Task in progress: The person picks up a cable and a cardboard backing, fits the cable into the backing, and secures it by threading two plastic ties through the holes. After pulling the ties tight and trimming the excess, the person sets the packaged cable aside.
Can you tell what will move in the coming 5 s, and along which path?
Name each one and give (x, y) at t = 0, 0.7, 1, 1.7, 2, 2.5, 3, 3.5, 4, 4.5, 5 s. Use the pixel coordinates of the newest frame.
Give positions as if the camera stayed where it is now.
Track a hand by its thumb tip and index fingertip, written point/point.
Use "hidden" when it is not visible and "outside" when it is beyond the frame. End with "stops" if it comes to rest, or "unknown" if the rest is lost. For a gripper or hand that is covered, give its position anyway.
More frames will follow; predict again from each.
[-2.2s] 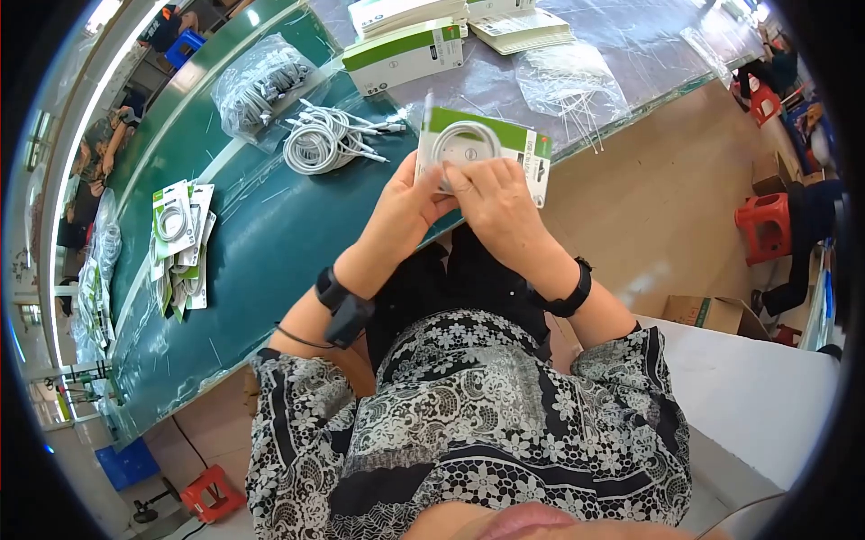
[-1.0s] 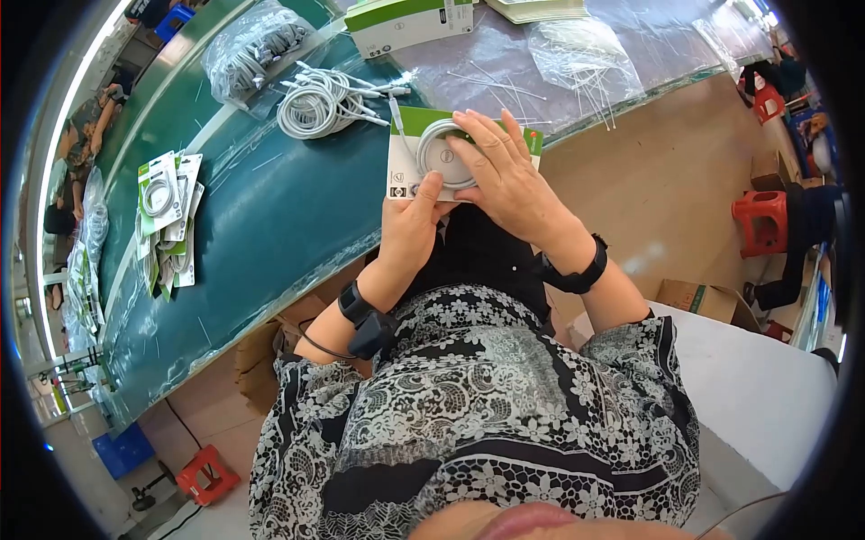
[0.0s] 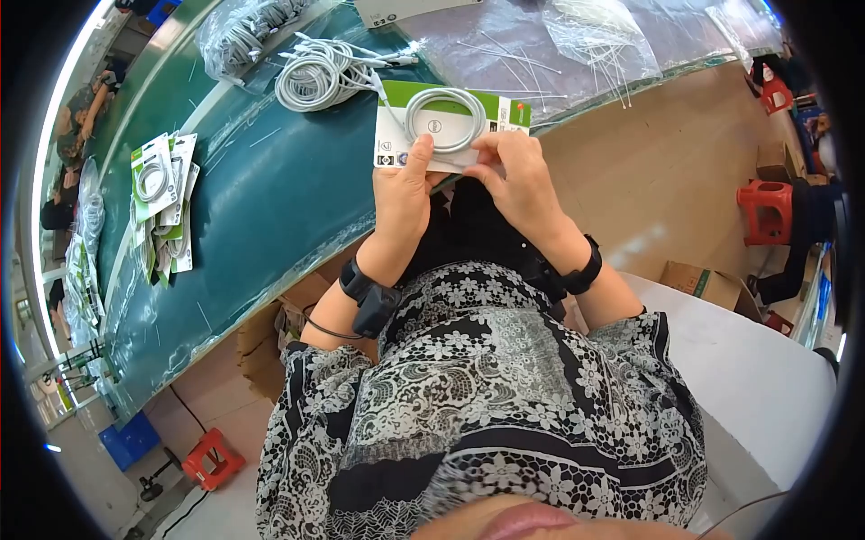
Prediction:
green and white cardboard backing: (451, 130) (469, 161) (467, 163) (454, 137) (458, 145) (469, 159) (461, 157) (451, 155) (445, 155) (432, 132) (458, 145)
coiled white USB cable: (443, 120) (470, 148) (470, 150) (453, 127) (456, 140) (478, 166) (471, 155) (470, 162) (464, 153) (443, 124) (457, 124)
left hand: (425, 136)/(429, 121) (454, 159)/(454, 148) (454, 158)/(451, 144) (429, 145)/(429, 124) (435, 150)/(434, 130) (461, 161)/(461, 150) (450, 153)/(448, 138) (449, 150)/(445, 136) (442, 147)/(433, 126) (421, 126)/(409, 107) (411, 154)/(436, 133)
right hand: (474, 169)/(478, 146) (417, 121)/(438, 109) (410, 109)/(434, 107) (493, 101)/(482, 90) (494, 98)/(477, 99) (470, 149)/(461, 152) (457, 138)/(464, 145) (456, 141)/(466, 138) (450, 126)/(456, 123) (471, 160)/(459, 139) (475, 164)/(463, 148)

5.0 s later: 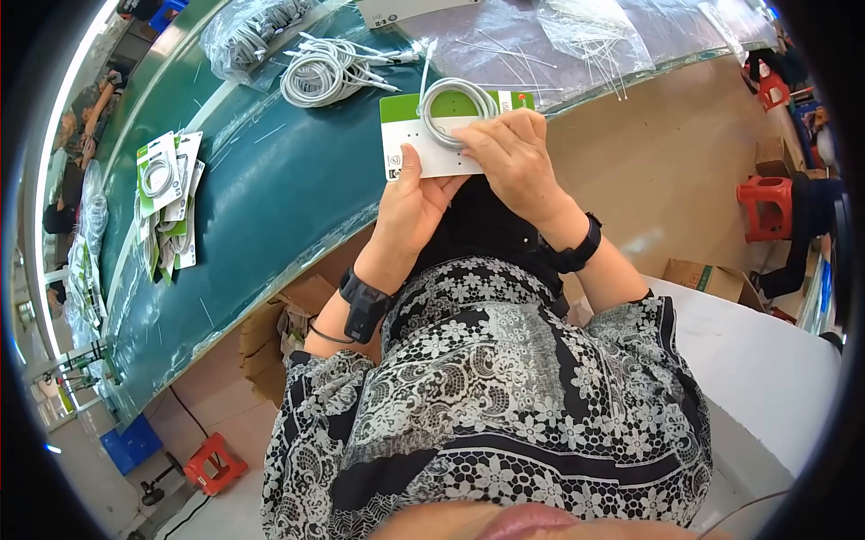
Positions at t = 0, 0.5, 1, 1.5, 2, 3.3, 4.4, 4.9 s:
green and white cardboard backing: (458, 134) (448, 133) (448, 125) (424, 117) (403, 116) (447, 28) (464, 55) (467, 67)
coiled white USB cable: (457, 112) (443, 126) (448, 115) (413, 108) (384, 107) (411, 36) (433, 51) (471, 62)
thin white plastic tie: hidden hidden hidden hidden (517, 89) (507, 77) (450, 95) (476, 97)
left hand: (413, 142)/(437, 124) (431, 148)/(427, 125) (441, 142)/(432, 120) (407, 129)/(390, 108) (379, 130)/(365, 111) (401, 65)/(418, 51) (434, 78)/(427, 61) (460, 97)/(435, 70)
right hand: (476, 151)/(463, 135) (476, 159)/(461, 147) (467, 155)/(459, 140) (512, 86)/(514, 79) (533, 115)/(537, 112) (518, 78)/(512, 75) (497, 95)/(495, 82) (487, 116)/(488, 112)

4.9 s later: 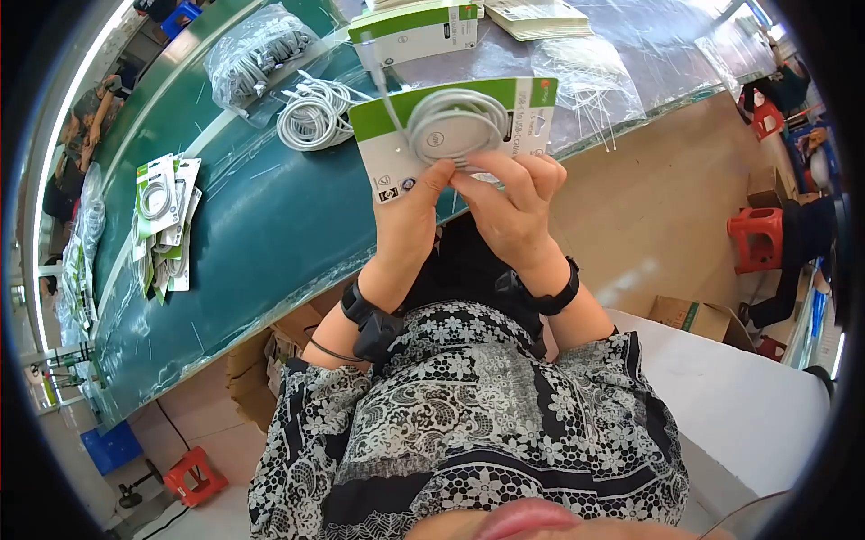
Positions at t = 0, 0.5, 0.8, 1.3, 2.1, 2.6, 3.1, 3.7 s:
green and white cardboard backing: (453, 132) (468, 142) (502, 179) (507, 187) (462, 125) (468, 118) (495, 182) (532, 227)
coiled white USB cable: (457, 127) (477, 143) (530, 205) (551, 219) (494, 172) (493, 176) (550, 332) hidden
left hand: (443, 163)/(422, 132) (454, 174)/(442, 152) (479, 204)/(476, 172) (489, 217)/(484, 183) (461, 176)/(451, 147) (450, 150)/(437, 123) (472, 207)/(479, 180) (480, 255)/(508, 255)
right hand: (469, 181)/(469, 180) (478, 182)/(478, 183) (474, 209)/(483, 193) (470, 211)/(480, 176) (464, 190)/(469, 168) (469, 158)/(468, 141) unknown

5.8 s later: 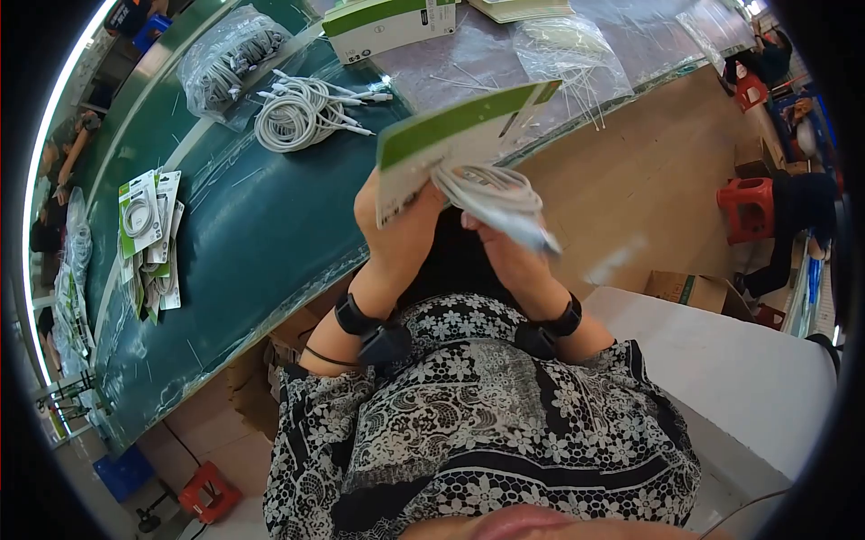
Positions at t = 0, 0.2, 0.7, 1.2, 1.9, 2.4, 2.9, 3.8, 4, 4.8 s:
green and white cardboard backing: (457, 139) (452, 126) (453, 140) (453, 139) (434, 133) (438, 141) (440, 147) (461, 159) (458, 152) (441, 164)
coiled white USB cable: (487, 190) (457, 143) (467, 138) (463, 144) (449, 137) (458, 143) (465, 145) (456, 162) (450, 158) (444, 160)
thin white plastic tie: hidden (493, 211) (467, 169) (474, 166) (461, 171) (461, 178) (460, 188) (457, 205) (448, 197) (445, 194)
left hand: (455, 185)/(454, 160) (439, 151)/(425, 128) (446, 167)/(434, 148) (441, 173)/(420, 146) (434, 170)/(407, 142) (440, 177)/(424, 160) (444, 182)/(428, 163) (433, 194)/(421, 164) (430, 189)/(418, 158) (427, 192)/(422, 164)
right hand: (482, 207)/(481, 195) (481, 206)/(493, 198) (484, 171)/(490, 166) (483, 171)/(492, 164) (480, 178)/(478, 170) (479, 183)/(476, 175) (472, 175)/(473, 169) (462, 204)/(469, 154) (464, 192)/(473, 151) (482, 195)/(476, 181)

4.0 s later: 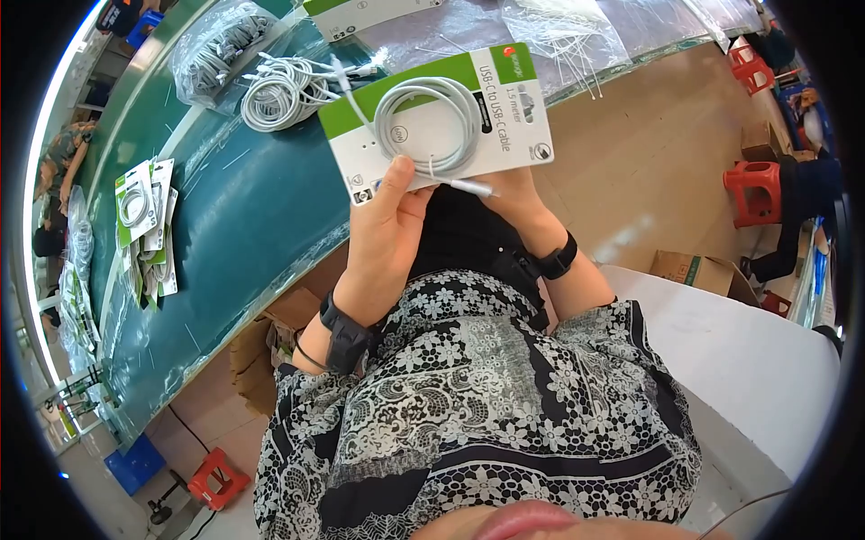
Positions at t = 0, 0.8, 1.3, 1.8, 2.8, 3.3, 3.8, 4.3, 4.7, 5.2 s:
green and white cardboard backing: (438, 119) (420, 132) (422, 136) (394, 134) (426, 142) (434, 172) (429, 141) (432, 143) (437, 131) (435, 130)
coiled white USB cable: (427, 124) (423, 128) (410, 129) (382, 134) (429, 145) (434, 180) (439, 143) (438, 147) (434, 133) (434, 131)
thin white plastic tie: (431, 166) (425, 162) (419, 164) (398, 171) (460, 165) (470, 184) (458, 153) (446, 124) (437, 104) (437, 103)
left hand: (405, 157)/(395, 126) (407, 160)/(403, 134) (412, 166)/(408, 140) (389, 171)/(381, 144) (345, 163)/(360, 130) (391, 169)/(403, 146) (401, 163)/(413, 149) (421, 172)/(425, 158) (417, 163)/(405, 158) (411, 170)/(404, 164)
right hand: (448, 160)/(455, 118) (465, 163)/(456, 147) (449, 174)/(441, 161) (448, 183)/(442, 159) (492, 123)/(470, 121) (476, 127)/(457, 140) (436, 183)/(431, 157) (446, 178)/(435, 160) (445, 160)/(436, 145) (446, 161)/(433, 145)

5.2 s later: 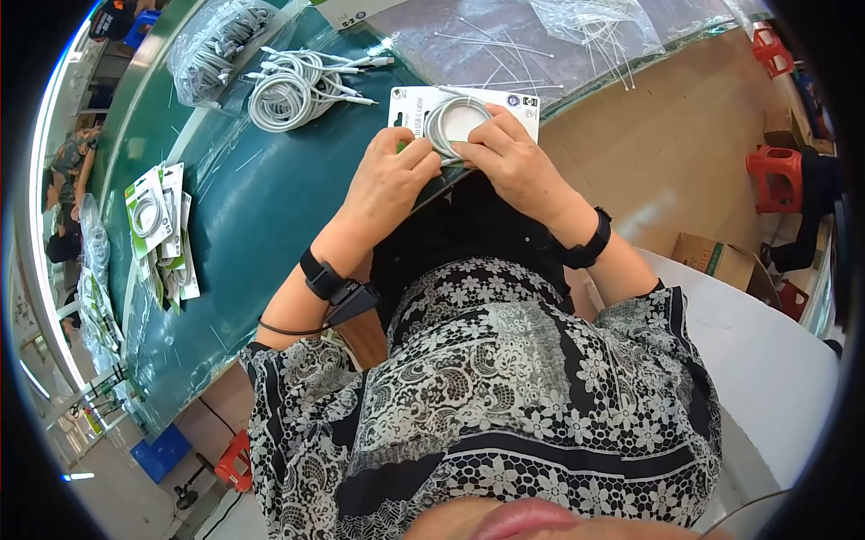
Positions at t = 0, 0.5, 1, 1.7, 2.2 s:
coiled white USB cable: (461, 128) (469, 112) (463, 121) (459, 123) (479, 101)
thin white plastic tie: (464, 97) (464, 87) (464, 93) (461, 96) (463, 75)
left hand: (438, 170)/(430, 164) (433, 147)/(437, 129) (455, 153)/(460, 141) (448, 165)/(454, 154) (447, 189)/(460, 165)
right hand: (475, 160)/(461, 144) (488, 137)/(481, 126) (481, 150)/(478, 138) (481, 154)/(472, 143) (508, 127)/(498, 114)

